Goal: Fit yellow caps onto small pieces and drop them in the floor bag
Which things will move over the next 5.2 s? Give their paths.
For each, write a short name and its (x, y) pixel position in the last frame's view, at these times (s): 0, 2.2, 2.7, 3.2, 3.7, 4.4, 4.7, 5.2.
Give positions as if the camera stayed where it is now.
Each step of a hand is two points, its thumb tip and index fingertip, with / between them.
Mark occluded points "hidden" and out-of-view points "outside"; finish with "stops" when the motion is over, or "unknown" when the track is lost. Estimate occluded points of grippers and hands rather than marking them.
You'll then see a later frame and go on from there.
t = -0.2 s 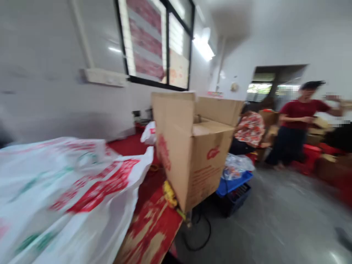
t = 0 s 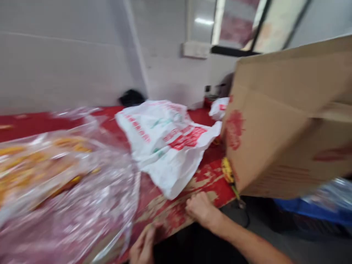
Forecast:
small pink tube with yellow cap: hidden hidden hidden hidden (168, 212) (158, 223) (158, 225) (157, 232)

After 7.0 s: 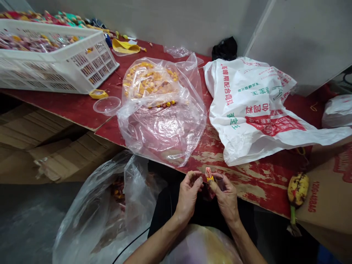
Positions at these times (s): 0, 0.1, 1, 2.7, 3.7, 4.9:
small pink tube with yellow cap: (209, 175) (206, 176) (163, 196) hidden (150, 225) outside
left hand: (204, 176)/(202, 174) (204, 178)/(203, 175) outside unknown
right hand: (209, 181)/(210, 177) (207, 181)/(207, 177) (162, 208)/(170, 190) unknown

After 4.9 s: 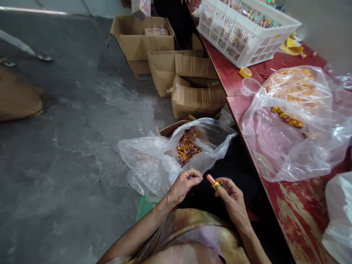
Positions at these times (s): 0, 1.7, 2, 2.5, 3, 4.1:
small pink tube with yellow cap: (213, 181) (206, 184) (208, 184) (237, 188) (269, 197) (323, 216)
left hand: (203, 180)/(202, 180) (138, 186)/(137, 188) unknown
right hand: (217, 185)/(215, 183) (206, 188)/(212, 185) (207, 188)/(211, 185) (241, 194)/(235, 189) (275, 206)/(268, 199) (335, 235)/(316, 222)

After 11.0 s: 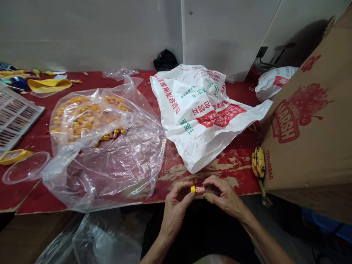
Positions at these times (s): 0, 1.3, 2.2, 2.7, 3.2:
small pink tube with yellow cap: (197, 190) (179, 232) (176, 220) (175, 231) (168, 222)
left hand: (195, 192)/(192, 184) (178, 186)/(193, 202) (164, 181)/(182, 190) (168, 185)/(188, 198) (160, 181)/(178, 195)
right hand: (206, 195)/(202, 187) (182, 218)/(185, 227) (174, 204)/(182, 214) (173, 217)/(180, 227) (170, 208)/(171, 218)

